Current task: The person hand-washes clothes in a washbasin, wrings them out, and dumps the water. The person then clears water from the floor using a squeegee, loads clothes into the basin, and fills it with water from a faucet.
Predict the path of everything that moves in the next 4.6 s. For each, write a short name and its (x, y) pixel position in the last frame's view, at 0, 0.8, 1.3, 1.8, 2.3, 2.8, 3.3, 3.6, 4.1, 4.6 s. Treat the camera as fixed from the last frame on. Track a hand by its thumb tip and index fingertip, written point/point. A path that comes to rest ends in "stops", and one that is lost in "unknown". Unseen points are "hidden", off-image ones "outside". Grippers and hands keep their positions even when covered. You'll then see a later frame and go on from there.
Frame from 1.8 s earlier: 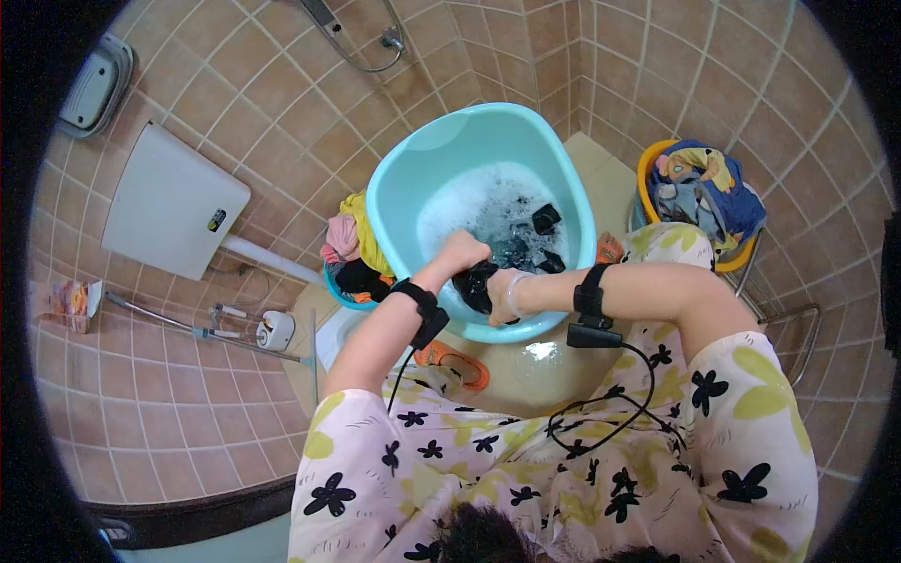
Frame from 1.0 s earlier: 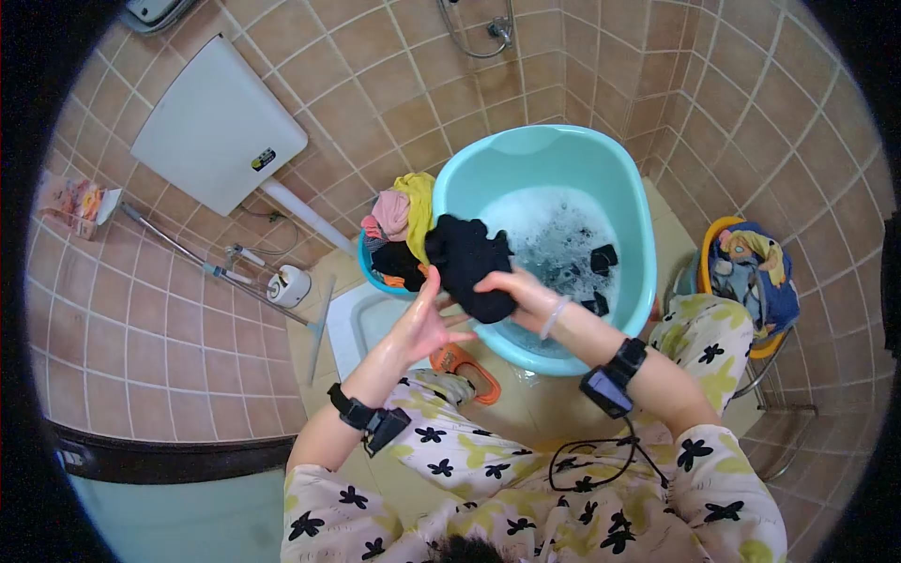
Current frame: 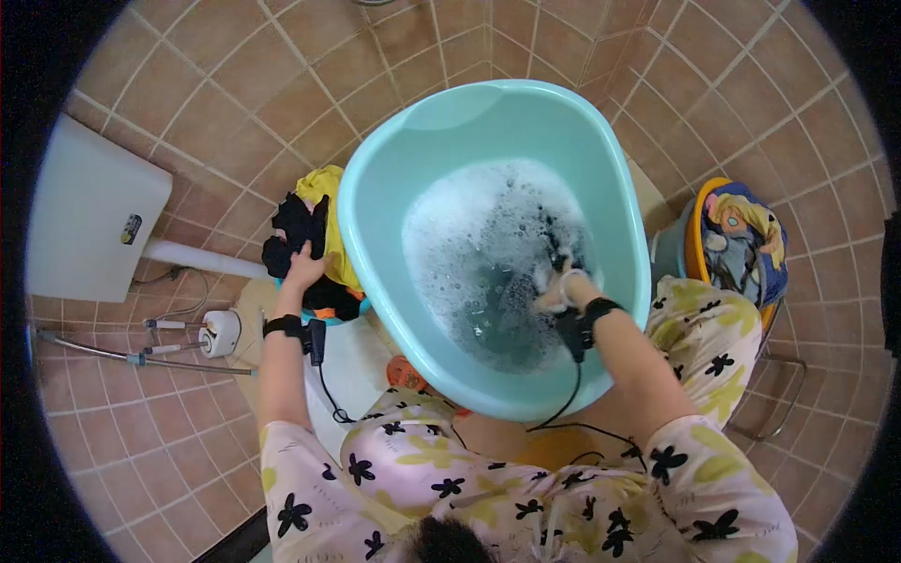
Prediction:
black garment: (558, 256) (541, 353) (515, 296) (511, 256) (495, 267) (527, 330) (484, 324) (489, 269) (507, 273) (491, 278)
left hand: (334, 256)/(304, 240) (514, 316)/(526, 312) (505, 277)/(532, 275) (471, 286)/(474, 291) (461, 300)/(455, 304) (470, 300)/(460, 304) (464, 262)/(509, 279) (477, 244)/(505, 241) (470, 274)/(464, 261) (491, 313)/(491, 306)
right hand: (540, 302)/(548, 274) (554, 365)/(556, 356) (480, 288)/(505, 287) (546, 203)/(565, 178) (490, 318)/(491, 277) (516, 325)/(516, 320) (476, 325)/(491, 283) (493, 260)/(502, 246) (578, 229)/(569, 214) (502, 330)/(501, 262)

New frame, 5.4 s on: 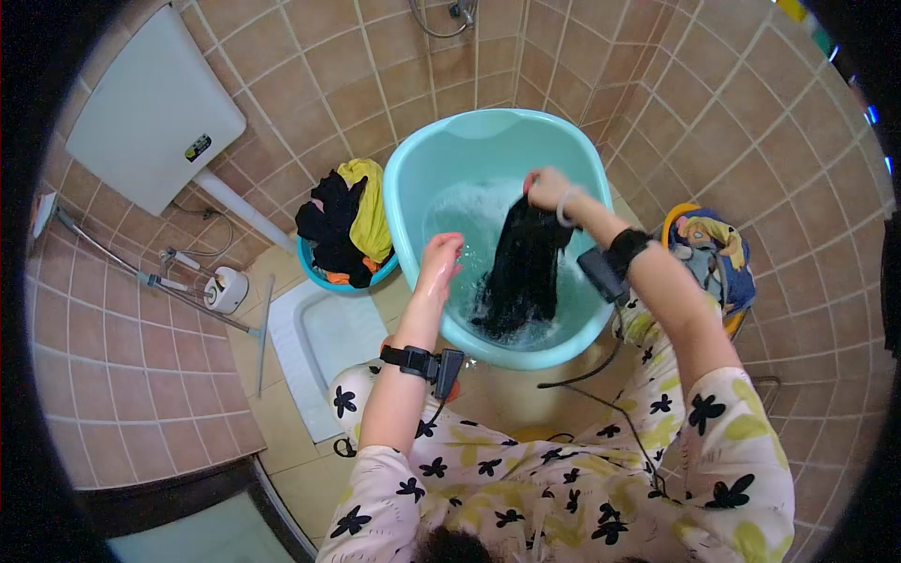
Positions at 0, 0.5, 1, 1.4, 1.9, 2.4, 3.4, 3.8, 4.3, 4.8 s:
black garment: (525, 267) (512, 205) (509, 220) (524, 235) (479, 242) (474, 231) (527, 210) (565, 221) (552, 292) (533, 287)
left hand: (460, 238)/(460, 238) (440, 276)/(427, 250) (442, 269)/(434, 250) (439, 269)/(432, 255) (438, 273)/(428, 259) (437, 272)/(430, 258) (523, 296)/(480, 234) (518, 230)/(517, 212) (562, 325)/(573, 295) (486, 243)/(494, 246)
right hand: (532, 192)/(527, 190) (523, 166)/(527, 149) (519, 257)/(524, 229) (513, 319)/(512, 314) (489, 166)/(477, 157) (508, 213)/(507, 193) (605, 199)/(572, 171) (631, 202)/(625, 179) (567, 250)/(533, 257) (588, 265)/(549, 280)

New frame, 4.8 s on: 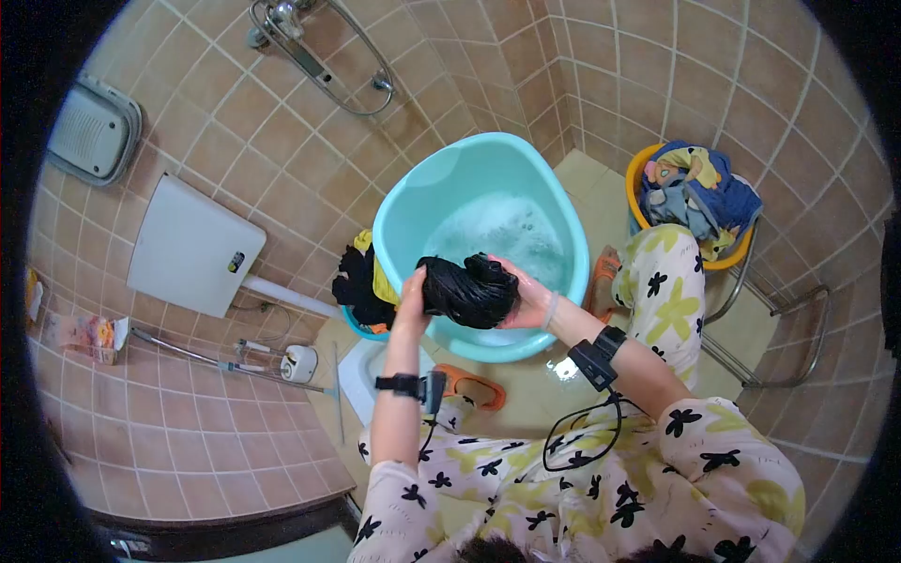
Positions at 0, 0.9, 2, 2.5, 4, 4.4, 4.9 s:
black garment: (467, 290) (460, 296) (452, 308) (315, 253) (356, 266) stops
blue cartoon-print towel: (698, 194) (698, 194) (698, 194) (698, 194) (698, 135) (583, 38) (470, 224)
left hand: (423, 268)/(437, 268) (454, 255)/(456, 261) (404, 306)/(408, 303) (314, 262)/(309, 271) (384, 293)/(386, 283) (453, 316)/(436, 304) (455, 334)/(450, 329)
right hand: (496, 256)/(470, 280) (457, 325)/(454, 312) (469, 268)/(469, 294) (497, 214)/(499, 219) (716, 66)/(724, 54) outside (456, 141)/(465, 126)

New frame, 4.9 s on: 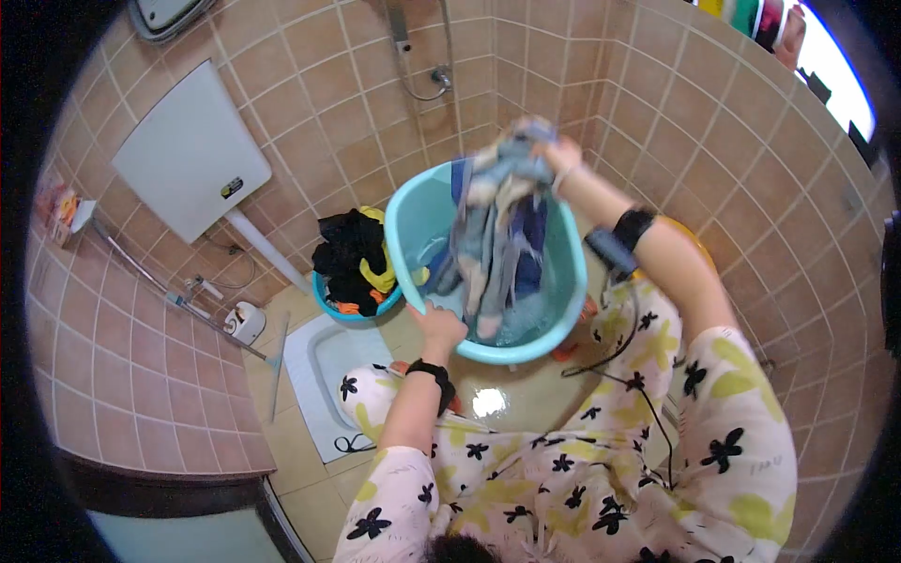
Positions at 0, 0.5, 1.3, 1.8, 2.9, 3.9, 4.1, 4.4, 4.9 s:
blue cartoon-print towel: (497, 228) (470, 251) (462, 271) (475, 270) (496, 302) (481, 295) (488, 293) (494, 284) (495, 278)
left hand: (455, 324)/(448, 320) (456, 302)/(437, 272) (444, 285)/(417, 262) (436, 289)/(423, 267) (440, 285)/(421, 261) (487, 340)/(480, 332) (482, 327)/(474, 327) (475, 308)/(462, 309) (483, 324)/(472, 335)
right hand: (533, 151)/(539, 143) (503, 273)/(493, 253) (491, 299)/(488, 292) (515, 313)/(504, 310) (500, 317)/(502, 313) (509, 335)/(515, 329) (507, 331)/(507, 330) (531, 263)/(528, 262) (657, 240)/(663, 234)

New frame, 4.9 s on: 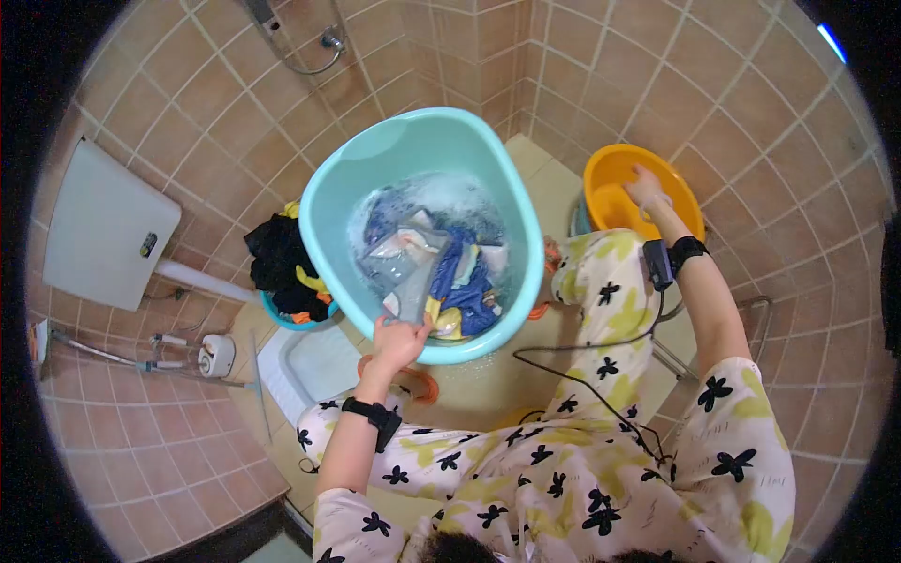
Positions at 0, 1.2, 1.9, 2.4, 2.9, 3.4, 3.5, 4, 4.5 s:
orange plastic basin: (641, 197) (646, 217) (642, 213) (644, 139) (584, 81) (549, 54) (529, 62) (415, 248) (419, 236)
left hand: (427, 328)/(420, 339) (424, 332)/(418, 338) (426, 333)/(419, 339) (424, 332)/(418, 336) (419, 331)/(416, 338) (419, 330)/(416, 337) (420, 331)/(417, 338) (331, 263)/(335, 259) (367, 165)/(365, 170)
right hand: (625, 184)/(633, 174) (658, 266)/(663, 279) (642, 264)/(644, 258) (674, 217)/(674, 214) (655, 104)/(666, 92) (634, 78)/(634, 39) (622, 67)/(624, 21) (497, 215)/(502, 218) (492, 254)/(502, 262)

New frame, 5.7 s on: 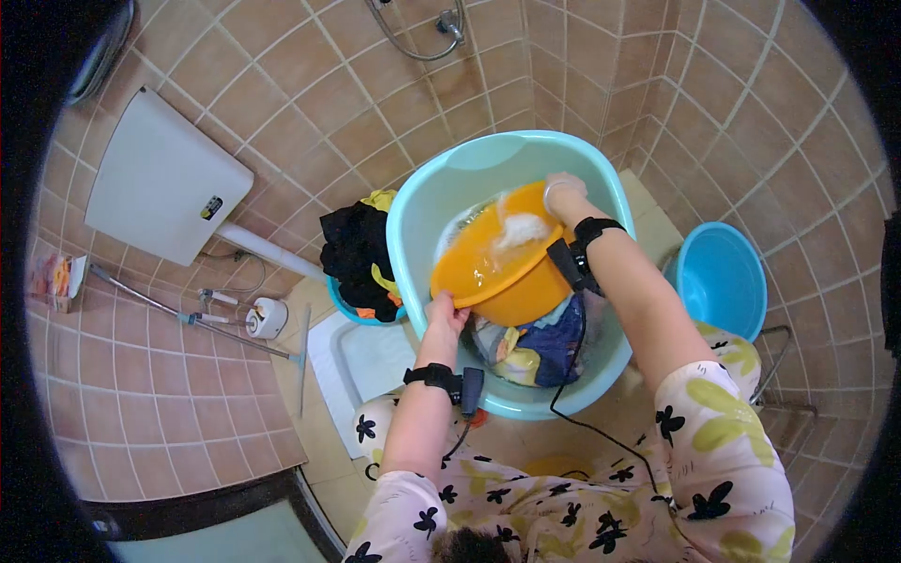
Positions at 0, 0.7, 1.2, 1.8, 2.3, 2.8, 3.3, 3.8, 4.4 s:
orange plastic basin: (507, 258) (513, 259) (509, 270) (438, 320) (352, 348) (285, 380) (316, 341) (520, 286) (534, 266)
left hand: (450, 289)/(451, 286) (452, 248)/(453, 247) (450, 315)/(449, 302) (408, 392)/(402, 370) (393, 395)/(392, 384) (389, 379)/(391, 371) (343, 393)/(336, 388) (484, 263)/(470, 256) (517, 216)/(512, 214)
right hand: (559, 204)/(555, 191) (586, 233)/(590, 233) (592, 269)/(607, 261) (548, 265)/(554, 230) (299, 311)/(299, 286) (241, 451)/(227, 439) (359, 321)/(350, 284) (580, 336)/(577, 324) (562, 326)/(566, 319)

